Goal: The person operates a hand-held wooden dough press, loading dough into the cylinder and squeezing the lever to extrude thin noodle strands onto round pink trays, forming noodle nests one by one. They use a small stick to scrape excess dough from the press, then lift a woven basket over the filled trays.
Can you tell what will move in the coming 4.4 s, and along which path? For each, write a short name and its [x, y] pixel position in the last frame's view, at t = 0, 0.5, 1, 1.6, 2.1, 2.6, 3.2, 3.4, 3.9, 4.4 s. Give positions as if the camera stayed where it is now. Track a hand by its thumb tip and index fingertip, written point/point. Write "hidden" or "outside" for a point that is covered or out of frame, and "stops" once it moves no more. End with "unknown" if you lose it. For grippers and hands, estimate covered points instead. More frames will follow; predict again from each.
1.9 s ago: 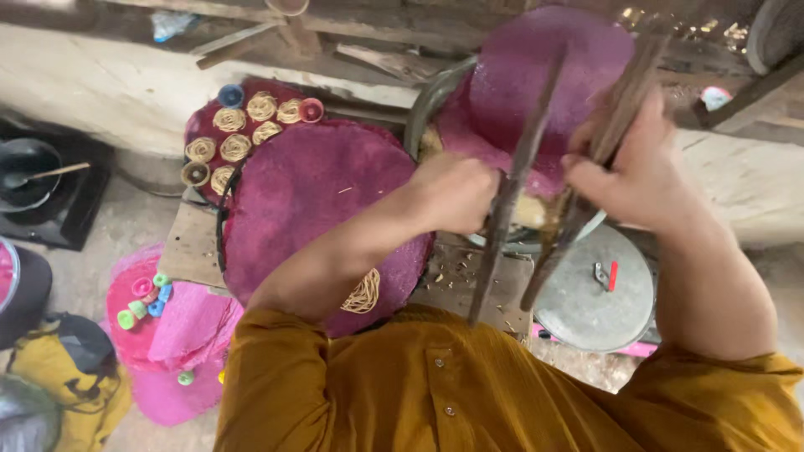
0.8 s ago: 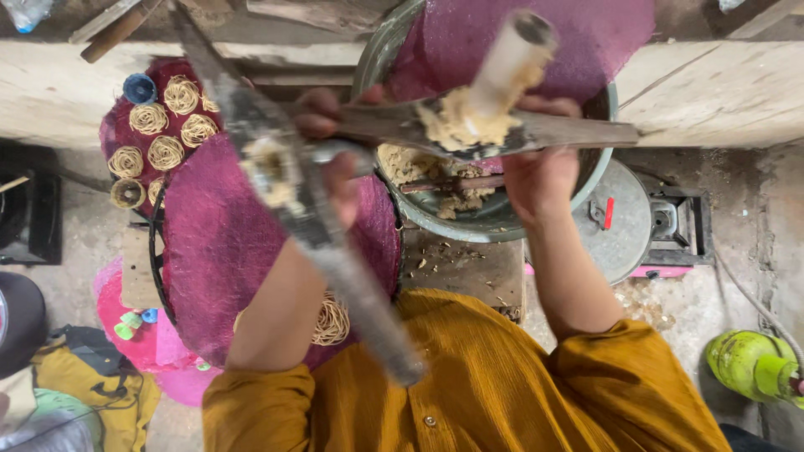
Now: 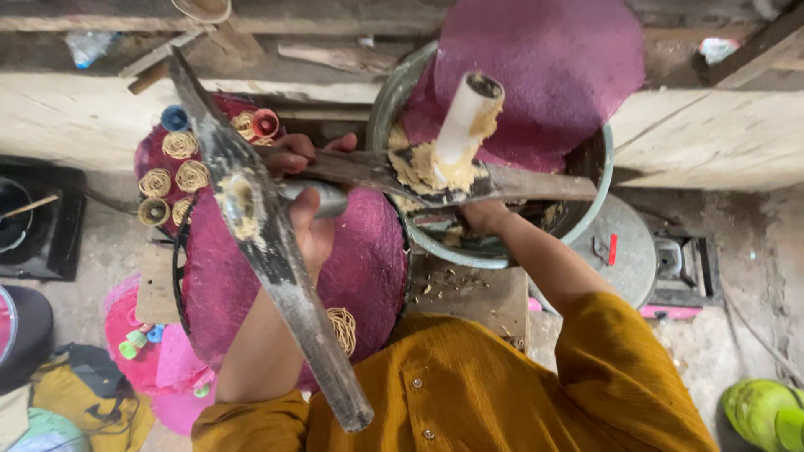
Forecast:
wooden press handle with metal cylinder: [246, 208] [202, 219] [202, 213] [132, 247] [122, 251] [176, 244] [212, 240] [214, 241] [217, 252] [444, 214]
wooden press handle with white plunger: [440, 176] [404, 184] [390, 188] [324, 207] [357, 211] [386, 219] [405, 226] [404, 221] [390, 264] [472, 262]
long brown wooden dough stick: hidden hidden [444, 209] hidden hidden hidden [523, 214] [488, 203] [498, 209] [614, 178]
left hand: [316, 196]/[300, 165] [279, 210]/[229, 164] [282, 206]/[186, 142] [224, 223]/[185, 203] [205, 239]/[177, 208] [249, 243]/[228, 217] [296, 234]/[275, 213] [301, 231]/[278, 206] [291, 259]/[276, 222] [453, 227]/[452, 193]
right hand: [467, 228]/[462, 214] [467, 199]/[439, 159] [459, 184]/[439, 157] [403, 149]/[398, 128] [398, 195]/[394, 185] [453, 215]/[455, 214] [491, 213]/[509, 209] [450, 216]/[466, 218] [495, 219]/[491, 217] [635, 188]/[604, 187]

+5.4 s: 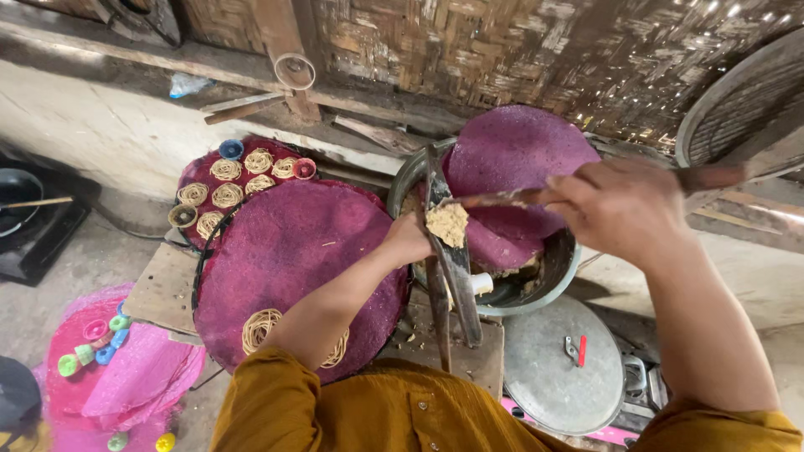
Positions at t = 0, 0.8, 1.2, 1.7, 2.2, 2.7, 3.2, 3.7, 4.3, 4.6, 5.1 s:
wooden press handle with metal cylinder: [447, 230] [446, 226] [446, 226] [455, 229] [437, 215] [455, 231] [455, 219] [450, 217] [420, 203] [356, 176] [331, 172]
wooden press handle with white plunger: [442, 286] [444, 284] [439, 286] [439, 287] [441, 283] [441, 292] [448, 278] [450, 280] [438, 277] [428, 270] [438, 253]
long brown wooden dough stick: [584, 191] [593, 200] [573, 202] [590, 195] [602, 189] [566, 201] [527, 204] [521, 248] [524, 254] [507, 261] [505, 281]
left hand: [452, 241]/[435, 227] [452, 239]/[440, 222] [450, 240]/[439, 228] [454, 244]/[441, 238] [442, 232]/[437, 221] [455, 247]/[445, 241] [455, 224]/[451, 224] [455, 217]/[452, 202] [437, 209]/[442, 195] [387, 202]/[399, 181] [369, 180]/[376, 162]
right hand: [561, 198]/[565, 189] [548, 213]/[568, 204] [524, 220]/[532, 216] [537, 213]/[547, 200] [565, 194]/[585, 187] [514, 219]/[531, 218] [535, 214]/[539, 203] [509, 245]/[521, 238] [532, 263]/[532, 259] [510, 260]/[512, 253] [514, 285]/[516, 275]

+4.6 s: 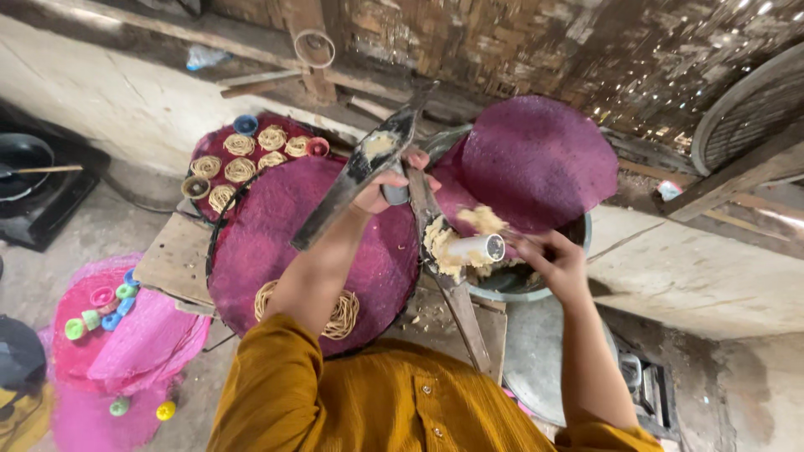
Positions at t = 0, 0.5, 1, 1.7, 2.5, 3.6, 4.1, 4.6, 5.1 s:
wooden press handle with metal cylinder: [377, 151] [352, 147] [452, 210] [310, 163] [351, 237] [392, 251] [389, 236] [359, 234] [389, 249]
wooden press handle with white plunger: [443, 249] [453, 234] [475, 183] [432, 261] [404, 230] [435, 228] [425, 221] [404, 237] [427, 252]
long brown wooden dough stick: [521, 245] [519, 265] [520, 260] [543, 280] stops
left hand: [406, 179]/[420, 158] [389, 157]/[397, 139] [426, 169]/[455, 160] [349, 173]/[342, 128] [356, 256]/[359, 232] [333, 165]/[350, 116] [286, 126]/[317, 135] [250, 132]/[283, 148] [312, 151]/[332, 170]
right hand: [522, 247]/[524, 240] [524, 272]/[526, 262] [502, 250]/[506, 251] [507, 268]/[462, 251] [401, 286]/[409, 221] [491, 270]/[449, 250] [490, 284]/[468, 269] [477, 307]/[458, 288] [477, 314]/[464, 288]

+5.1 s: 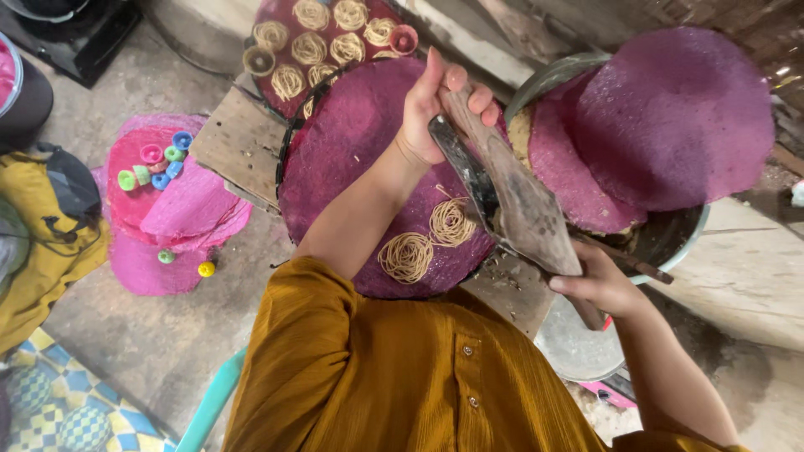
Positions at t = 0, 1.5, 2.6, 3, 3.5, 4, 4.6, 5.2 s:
wooden press handle with metal cylinder: [484, 195] [405, 168] [369, 155] [332, 169] [326, 162] [333, 187] [359, 140] [601, 141]
wooden press handle with white plunger: [528, 211] [443, 158] [400, 140] [345, 143] [345, 139] [349, 169] [388, 131] [632, 170]
left hand: [429, 53]/[451, 87] [242, 8]/outside outside [118, 41]/outside [96, 45]/[154, 7] [127, 89]/[181, 55] [119, 23]/outside [136, 211]/[169, 171]
right hand: [556, 286]/[543, 250] [507, 212]/[503, 207] [474, 166]/[468, 193] [418, 155]/[417, 169] [418, 161]/[421, 137] [419, 193]/[413, 170] [448, 177]/[442, 157] [610, 203]/[591, 249]

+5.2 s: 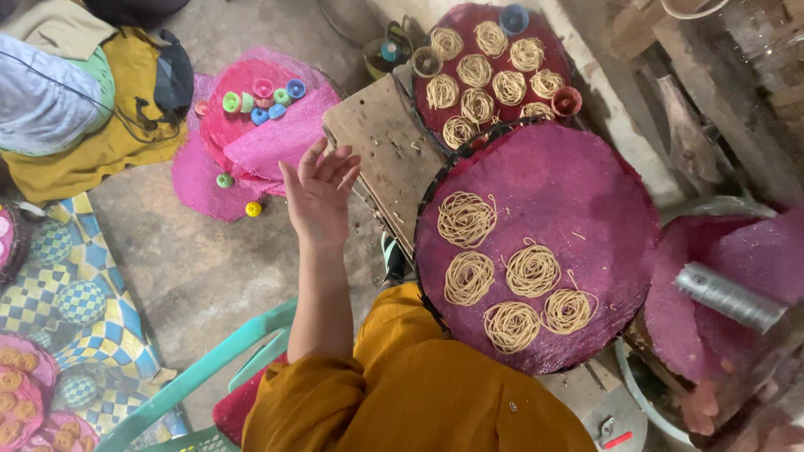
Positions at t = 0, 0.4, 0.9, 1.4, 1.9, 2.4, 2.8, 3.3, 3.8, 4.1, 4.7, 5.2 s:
wooden press handle with metal cylinder: [760, 311] [698, 292] [732, 345] [744, 383] [772, 338] [682, 310] [658, 303] [677, 302] [657, 283] [660, 285] [669, 297] [659, 292]
wooden press handle with white plunger: [785, 358] [752, 288] [789, 367] outside outside [754, 379] [729, 365] [744, 363] [738, 353] [739, 355] [746, 362] [733, 360]
long brown wooden dough stick: hidden hidden hidden [699, 406] [699, 406] [691, 408] [650, 394] [618, 352] [656, 339] [672, 361] [634, 350] [647, 368]
left hand: [279, 166]/[322, 141] [408, 184]/[464, 177] [672, 335]/[694, 322] [711, 390]/[717, 380] [797, 389]/outside [693, 351]/[738, 335] [667, 337]/[707, 318] [684, 341]/[727, 321] [677, 327]/[716, 309] [673, 329]/[717, 309] [681, 339]/[725, 318] [671, 335]/[715, 317]
right hand: [741, 375]/[697, 409] [726, 401]/[665, 384] [800, 364]/outside outside outside [684, 396]/[678, 395] [639, 395]/[633, 394] [604, 326]/[601, 324] [638, 323]/[636, 334] [651, 356]/[651, 358] [622, 321]/[613, 306] [633, 360]/[631, 361]

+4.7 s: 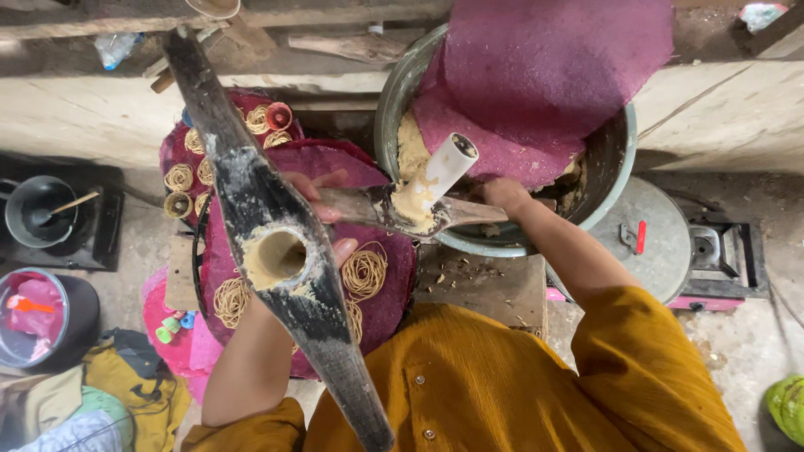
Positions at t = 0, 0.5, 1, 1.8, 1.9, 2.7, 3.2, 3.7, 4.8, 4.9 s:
wooden press handle with metal cylinder: [278, 256] [290, 249] [293, 252] [453, 208] [468, 200] [433, 170] [457, 175] [439, 152] [444, 152] [439, 157]
wooden press handle with white plunger: [410, 210] [414, 210] [420, 219] [480, 244] [498, 238] [471, 224] [485, 213] [491, 214] [484, 215] [479, 215]
long brown wooden dough stick: [502, 201] [529, 200] [503, 201] [607, 163] [595, 172] [647, 108] [558, 138] [507, 153] [548, 194] [543, 188]
left hand: [359, 245]/[334, 219] [368, 242]/[344, 216] [364, 250]/[344, 220] [460, 224]/[463, 185] [473, 210]/[473, 183] [441, 167]/[433, 139] [459, 180]/[453, 167] [461, 149]/[453, 123] [452, 158]/[444, 139] [447, 161]/[437, 138]
right hand: [469, 195]/[460, 189] [512, 207]/[518, 205] [470, 220]/[477, 212] [638, 181]/[609, 163] [619, 188]/[596, 171] [598, 127]/[605, 114] [491, 177]/[493, 173] [518, 163]/[516, 158] [519, 191]/[541, 170] [531, 201]/[540, 180]

